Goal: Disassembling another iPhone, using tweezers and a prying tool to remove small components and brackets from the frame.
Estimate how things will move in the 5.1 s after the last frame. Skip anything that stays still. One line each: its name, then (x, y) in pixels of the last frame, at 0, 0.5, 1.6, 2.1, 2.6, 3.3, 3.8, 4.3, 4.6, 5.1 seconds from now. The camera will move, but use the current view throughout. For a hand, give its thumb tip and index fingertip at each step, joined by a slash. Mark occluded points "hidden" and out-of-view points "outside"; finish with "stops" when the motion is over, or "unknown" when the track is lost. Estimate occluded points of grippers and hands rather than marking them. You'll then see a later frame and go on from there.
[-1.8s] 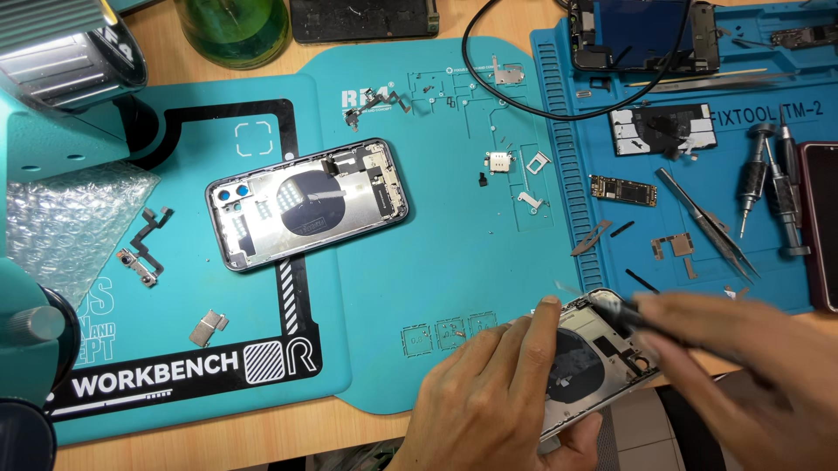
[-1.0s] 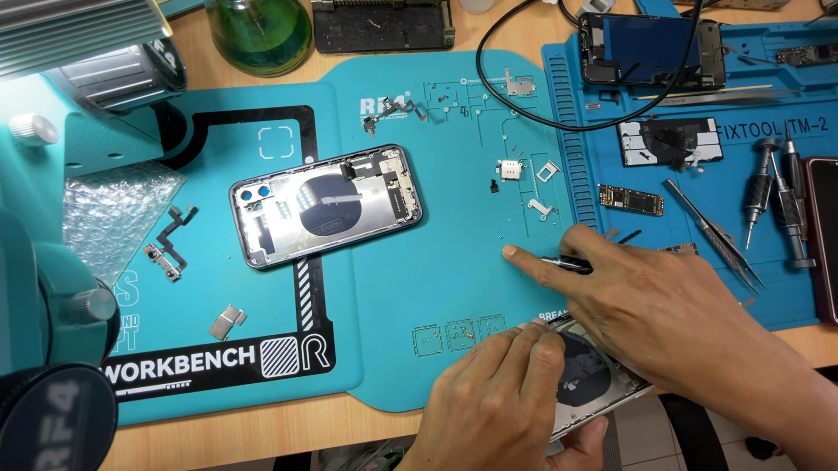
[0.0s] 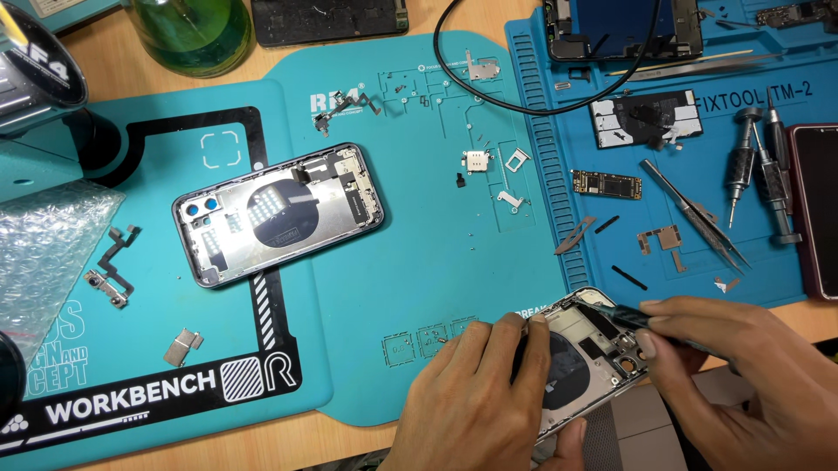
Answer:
dark precision screwdriver: (644, 323) (636, 329) stops
left hand: (587, 415)/(542, 324) (586, 409)/(542, 331) (585, 406)/(539, 335) (586, 405)/(538, 336) stops
right hand: (644, 349)/(649, 309) (633, 358)/(642, 325) (639, 358)/(644, 326) (636, 364)/(643, 333) (638, 362)/(649, 331) (635, 359)/(650, 328) (637, 354)/(650, 331) (634, 354)/(651, 335) (635, 363)/(652, 328) (631, 348)/(639, 318)

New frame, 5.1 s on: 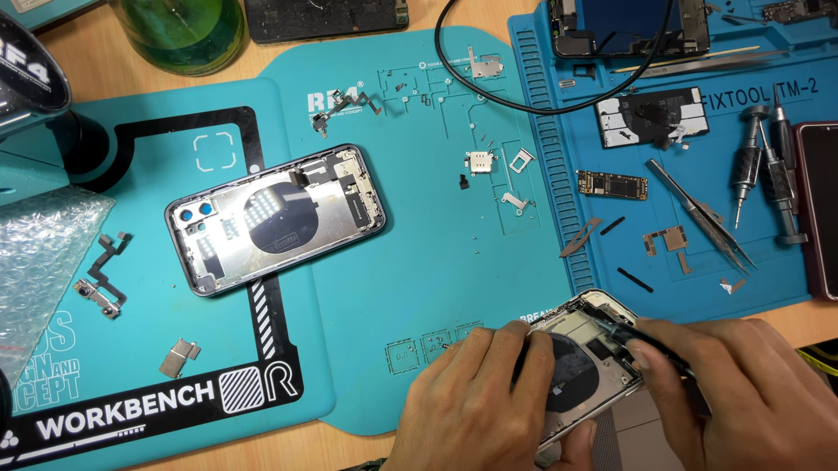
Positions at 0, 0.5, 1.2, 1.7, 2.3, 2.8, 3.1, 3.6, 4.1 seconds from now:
dark precision screwdriver: (638, 339) (625, 337) (615, 328) (613, 330) (621, 340) (608, 326) (612, 321) (604, 321) (630, 347)
left hand: (593, 412)/(544, 338) (596, 412)/(544, 344) (597, 418)/(545, 343) (595, 410)/(546, 342) (597, 406)/(547, 344) (601, 422)/(548, 348) (595, 421)/(550, 351) stops
right hand: (638, 354)/(646, 323) (637, 357)/(637, 329) (638, 368)/(618, 329) (618, 375)/(621, 329) (623, 377)/(630, 321) (630, 376)/(615, 322) (623, 400)/(603, 330) (633, 379)/(616, 325) (627, 372)/(634, 311)

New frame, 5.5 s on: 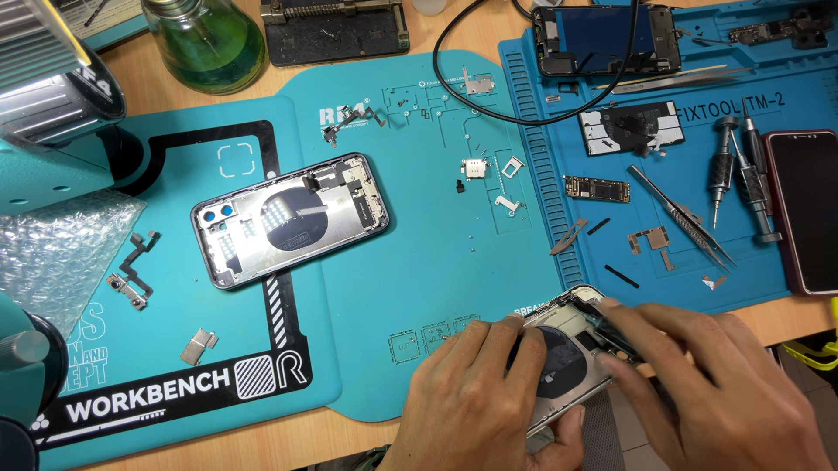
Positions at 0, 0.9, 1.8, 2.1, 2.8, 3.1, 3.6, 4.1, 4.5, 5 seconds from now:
dark precision screwdriver: (615, 336) (619, 333) (617, 336) (614, 333) (627, 338) (628, 337) (618, 330) (617, 330) (617, 329) (587, 314)
left hand: (575, 404)/(536, 344) (576, 407)/(538, 339) (575, 406)/(537, 344) (578, 403)/(538, 343) (574, 407)/(536, 345) (576, 404)/(536, 344) (576, 406)/(537, 345) (574, 405)/(536, 345) (571, 408)/(535, 345) (581, 409)/(524, 303)
right hand: (607, 363)/(611, 301) (624, 349)/(634, 307) (607, 368)/(619, 305) (609, 370)/(611, 304) (614, 357)/(628, 295) (619, 354)/(626, 294) (629, 356)/(624, 329) (630, 351)/(624, 325) (628, 350)/(626, 325) (601, 336)/(603, 307)

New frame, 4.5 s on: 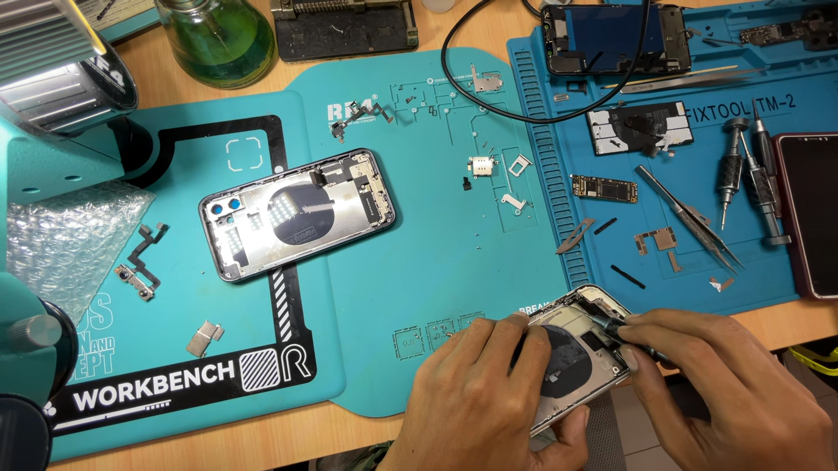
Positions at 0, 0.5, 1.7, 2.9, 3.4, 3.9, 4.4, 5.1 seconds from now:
dark precision screwdriver: (622, 330) (592, 314) (663, 316) (644, 321) (640, 325) (630, 330) (627, 332) (635, 333)
left hand: (575, 407)/(540, 344) (584, 408)/(528, 302) (578, 398)/(552, 321) (582, 397)/(550, 318) (584, 398)/(549, 318) (585, 393)/(551, 321) (590, 390)/(553, 321) (584, 397)/(551, 319)
right hand: (632, 350)/(630, 326) (606, 336)/(608, 306) (667, 329)/(685, 315) (653, 356)/(682, 311) (644, 359)/(661, 311) (634, 360)/(647, 319) (637, 368)/(638, 312) (625, 369)/(636, 295)

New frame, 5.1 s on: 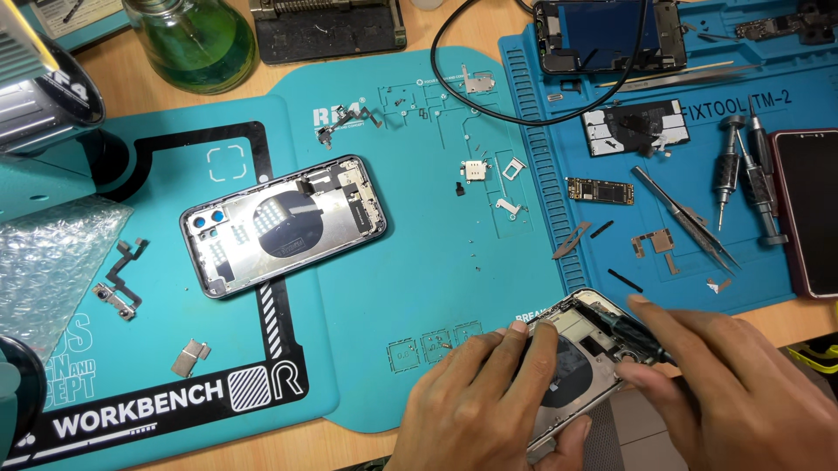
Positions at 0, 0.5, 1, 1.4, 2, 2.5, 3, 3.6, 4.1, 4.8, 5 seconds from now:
dark precision screwdriver: (635, 336) (631, 329) (636, 330) (611, 327) (612, 326) (630, 328) (641, 335) (637, 332) (640, 335) (647, 340) (646, 339)
right hand: (625, 373)/(636, 297) (641, 358)/(639, 308) (633, 359)/(648, 298) (642, 363)/(625, 312) (639, 370)/(619, 324) (646, 354)/(644, 311) (642, 365)/(650, 306) (648, 354)/(647, 312) (649, 357)/(648, 311) (654, 355)/(644, 319) (654, 354)/(643, 318)

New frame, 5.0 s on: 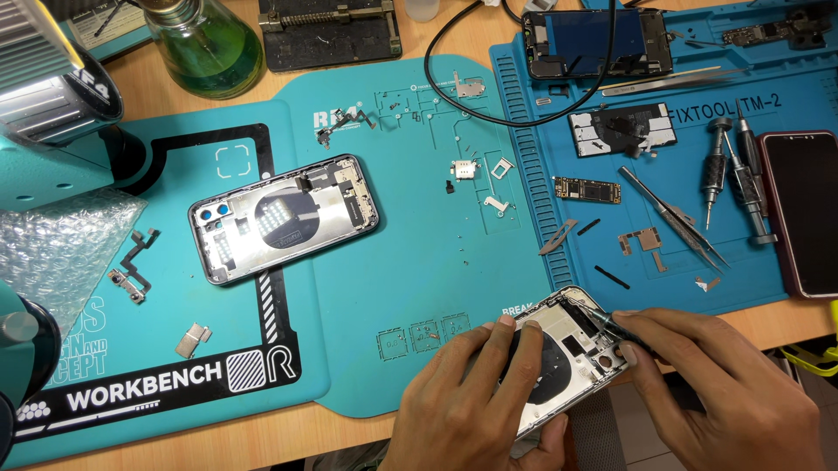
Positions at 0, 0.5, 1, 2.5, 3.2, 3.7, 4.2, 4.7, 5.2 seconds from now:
dark precision screwdriver: (626, 335) (631, 335) (626, 335) (741, 279) (739, 249) (738, 226) stops
metal tweezers: (674, 218) (674, 218) (674, 218) (674, 218) (664, 208) (719, 289) (689, 331) (673, 331) (678, 333)
left hand: (564, 407)/(537, 328) (565, 406)/(538, 329) (569, 409)/(539, 329) (559, 413)/(540, 344) stops
right hand: (634, 350)/(622, 315) (635, 354)/(627, 315) (634, 347)/(626, 316) (727, 302)/(764, 268) (662, 229)/(667, 193) (698, 277)/(692, 285) (626, 325)/(662, 319) (611, 324)/(643, 319) (609, 320)/(643, 318)

